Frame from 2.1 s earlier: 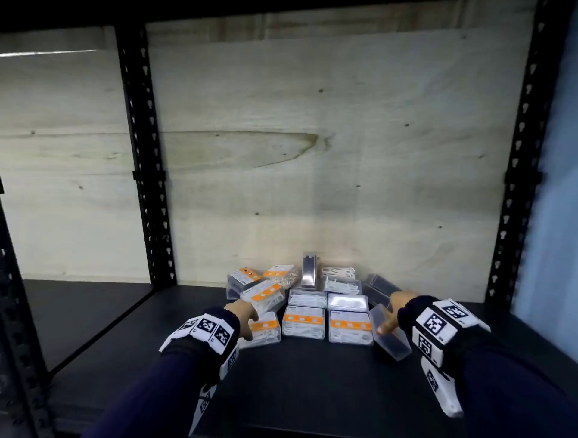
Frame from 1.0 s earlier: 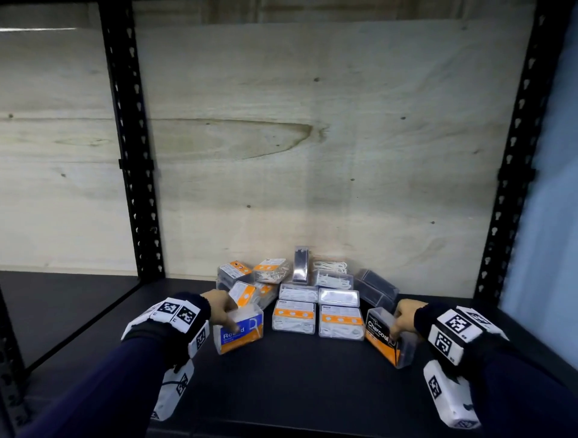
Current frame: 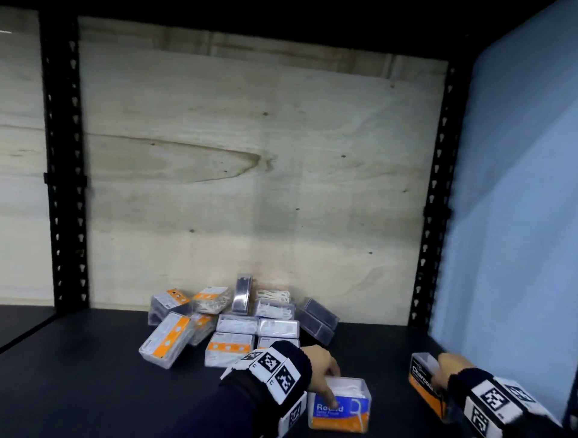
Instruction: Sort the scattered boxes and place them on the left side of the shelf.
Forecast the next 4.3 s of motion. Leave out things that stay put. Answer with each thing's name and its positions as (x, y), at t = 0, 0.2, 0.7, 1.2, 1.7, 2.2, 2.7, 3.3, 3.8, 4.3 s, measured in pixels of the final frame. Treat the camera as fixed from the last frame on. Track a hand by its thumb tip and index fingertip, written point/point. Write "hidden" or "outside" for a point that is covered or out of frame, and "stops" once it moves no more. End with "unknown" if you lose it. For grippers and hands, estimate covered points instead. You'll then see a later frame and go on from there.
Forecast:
black Charcoal floss pick box: (432, 387) (416, 392) stops
blue Round floss pick box: (167, 340) (167, 340) (185, 319) (183, 321) (181, 322) (224, 380) (274, 401) (280, 387) stops
black Charcoal floss pick box: (320, 314) (320, 314) (320, 314) (315, 311) (338, 315) (403, 388) (412, 396) hidden hidden (438, 399)
black Charcoal floss pick box: (315, 329) (315, 329) (315, 329) (315, 329) (315, 329) (315, 329) (315, 329) (315, 329) (310, 324) (329, 314)
black Charcoal floss pick box: (170, 302) (170, 302) (170, 302) (170, 302) (170, 302) (170, 302) (170, 302) (170, 302) (173, 301) (178, 280)
left hand: (336, 396)/(334, 369) (308, 368)/(299, 348) (195, 340)/(172, 300) (178, 373)/(157, 340) (189, 323)/(179, 312) (226, 377)/(229, 349) (279, 395)/(278, 359) (197, 328)/(195, 320) (166, 318)/(173, 289) (178, 295)/(179, 275)
right hand: (430, 371)/(433, 362) (397, 341)/(405, 323) (336, 321)/(331, 296) (323, 324)/(320, 305) (342, 313)/(344, 303) (401, 382)/(413, 379) (393, 374)/(396, 349) (326, 319)/(322, 296) (307, 338)/(317, 320) (338, 316)/(337, 306)

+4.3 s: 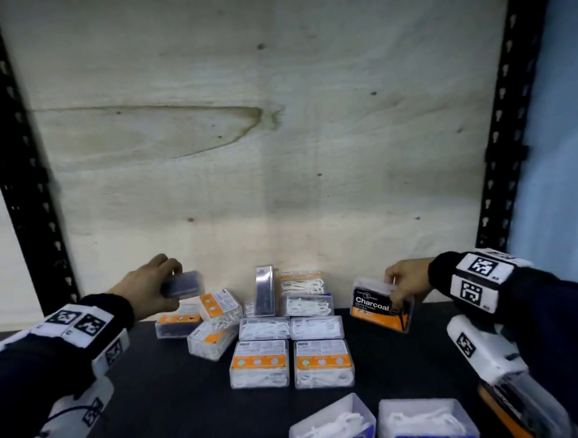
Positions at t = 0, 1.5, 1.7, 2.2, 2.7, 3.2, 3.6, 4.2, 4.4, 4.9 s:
black Charcoal floss pick box: (381, 305) outside stops
black Charcoal floss pick box: (182, 285) (444, 364) (436, 364) stops
black Charcoal floss pick box: (265, 290) (265, 290) (266, 289) (269, 287) (253, 278) (242, 282) (260, 286) (412, 304) (441, 316) (468, 343)
blue Round floss pick box: (302, 283) (302, 283) (302, 283) (302, 283) (299, 280) (299, 279) (344, 268) (568, 367) outside outside
left hand: (184, 305)/(182, 279) (424, 339)/(422, 322) (357, 306)/(348, 296) (283, 297)/(258, 301) (255, 282)/(233, 280) (242, 281)/(227, 275) (256, 286)/(248, 270) (397, 299)/(392, 287) (425, 309)/(429, 289) (437, 332)/(453, 317)
right hand: (392, 306)/(391, 293) (496, 315)/(484, 299) (408, 280)/(400, 265) (313, 286)/(313, 265) (299, 270)/(302, 268) (301, 279)/(302, 263) (344, 268)/(350, 250) outside outside outside

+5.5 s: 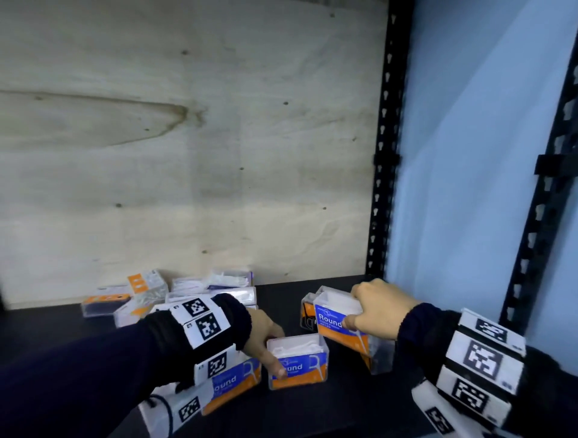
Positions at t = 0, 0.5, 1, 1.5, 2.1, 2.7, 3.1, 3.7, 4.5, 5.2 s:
blue Round floss pick box: (298, 361) (276, 377) (239, 379) stops
blue Round floss pick box: (231, 382) (231, 382) (231, 382) (231, 382) (231, 382) (231, 382) (231, 382) (231, 382) (231, 382) (203, 388)
blue Round floss pick box: (342, 319) (325, 325) (272, 346) (271, 352) stops
black Charcoal floss pick box: (105, 302) (105, 302) (105, 302) (105, 302) (105, 302) (90, 306) (77, 312) (111, 311) (251, 288) (336, 336)
blue Round floss pick box: (228, 279) (228, 279) (228, 279) (228, 279) (222, 280) (224, 270) (226, 271) (278, 273) (365, 320) (414, 362)
left hand: (285, 369)/(280, 342) (244, 375)/(260, 345) (203, 377)/(229, 342) (183, 321)/(185, 312) (95, 296)/(107, 274) (84, 300)/(92, 296) (77, 309)/(70, 301) (117, 303)/(113, 294) (249, 283)/(254, 264) (326, 321)/(345, 308)
right hand: (341, 319)/(352, 310) (321, 322)/(327, 306) (267, 345)/(274, 323) (252, 313)/(263, 297) (227, 287)/(231, 271) (219, 265)/(220, 255) (215, 266)/(221, 256) (264, 262)/(269, 249) (353, 312)/(364, 300) (402, 349)/(403, 327)

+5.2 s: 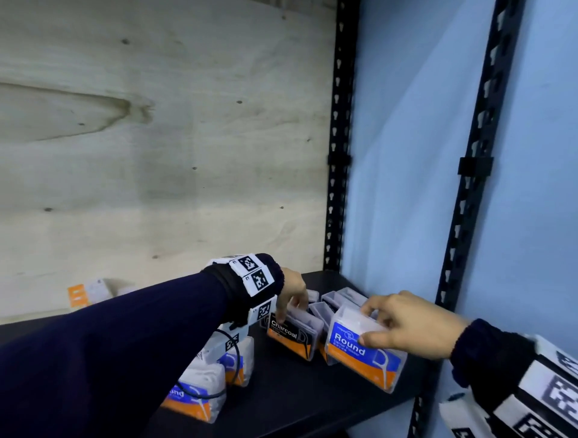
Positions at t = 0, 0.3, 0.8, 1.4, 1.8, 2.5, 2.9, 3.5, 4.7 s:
blue Round floss pick box: (118, 405) (117, 409) (115, 416) (91, 416) (98, 406) stops
black Charcoal floss pick box: (294, 331) (290, 335) (284, 341) stops
blue Round floss pick box: (365, 349) (346, 350) (252, 313) (234, 339) (222, 348) stops
blue Round floss pick box: (89, 294) (89, 294) (89, 294) (89, 294) (89, 294) (89, 294) (92, 303) (78, 309) (101, 294)
purple Smooth floss pick box: (184, 285) (184, 285) (184, 285) (184, 285) (184, 285) (184, 285) (186, 285) (186, 275) (223, 273)
left hand: (284, 318)/(303, 304) (275, 320)/(297, 303) (143, 373)/(126, 338) (70, 429)/(62, 399) (89, 376)/(25, 395) (65, 298)/(105, 271) (75, 303)/(110, 276) (45, 329)/(38, 330) (102, 295)/(103, 272)
right hand: (352, 337)/(354, 317) (332, 340)/(336, 325) (240, 301)/(250, 295) (214, 336)/(230, 334) (194, 343)/(212, 335) (203, 272)/(191, 262) (196, 285)/(190, 269) (200, 274)/(197, 260) (232, 268)/(230, 248)

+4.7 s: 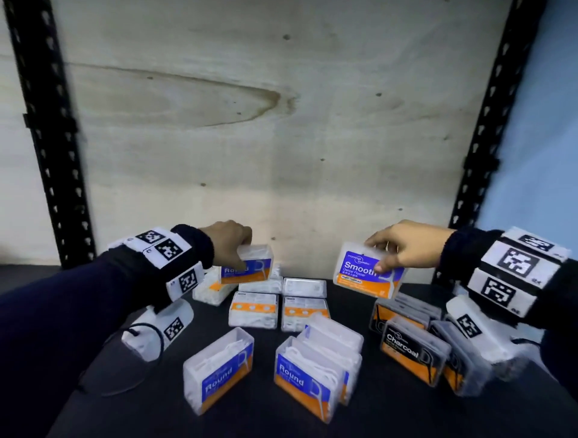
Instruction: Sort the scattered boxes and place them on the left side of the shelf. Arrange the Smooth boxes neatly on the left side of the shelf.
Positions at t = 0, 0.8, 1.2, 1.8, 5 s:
blue Round floss pick box: (247, 265) (264, 336) stops
purple Smooth floss pick box: (368, 270) (443, 304) (360, 292) (71, 331) hidden
blue Round floss pick box: (213, 288) hidden hidden hidden (197, 278)
purple Smooth floss pick box: (304, 288) (304, 288) (304, 288) (304, 288) (316, 264)
left hand: (246, 266)/(244, 245) (255, 329)/(271, 307) (227, 305)/(239, 291) (46, 395)/(35, 367) (194, 269)/(183, 258)
right hand: (369, 266)/(361, 244) (442, 302)/(427, 275) (361, 291)/(348, 261) (86, 323)/(98, 319) (319, 265)/(321, 251)

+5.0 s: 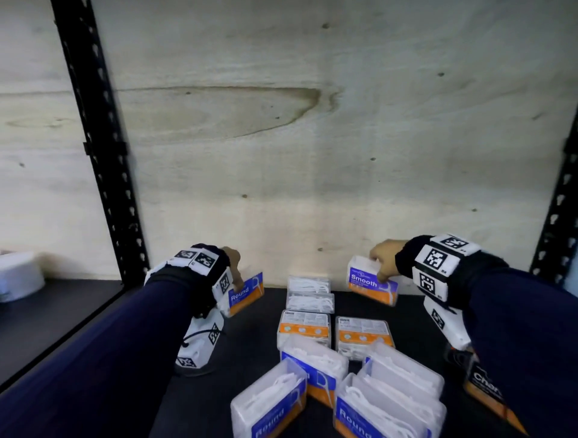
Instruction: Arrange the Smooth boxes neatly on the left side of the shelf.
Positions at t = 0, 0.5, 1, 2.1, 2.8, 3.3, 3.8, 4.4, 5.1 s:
blue Round floss pick box: (243, 294) (243, 348) (250, 370) stops
purple Smooth floss pick box: (373, 281) (375, 294) (290, 321) (134, 384) (155, 372) hidden hidden hidden hidden
purple Smooth floss pick box: (364, 336) (364, 336) (364, 336) (364, 336) (364, 336) (366, 331) (368, 326) (368, 322) (376, 312)
purple Smooth floss pick box: (309, 285) (309, 285) (309, 285) (309, 285) (309, 285) (309, 285) (309, 285) (304, 283) (293, 276)
left hand: (239, 287)/(228, 276) (236, 357)/(226, 342) (230, 370)/(227, 356) (126, 415)/(103, 387) (194, 334)/(199, 327) (291, 268)/(296, 259) (289, 279)/(292, 266) (285, 277)/(283, 277) (286, 274)/(281, 264)
right hand: (377, 282)/(376, 264) (379, 286)/(364, 251) (300, 310)/(286, 269) (159, 355)/(162, 349) (331, 293)/(319, 277) unknown

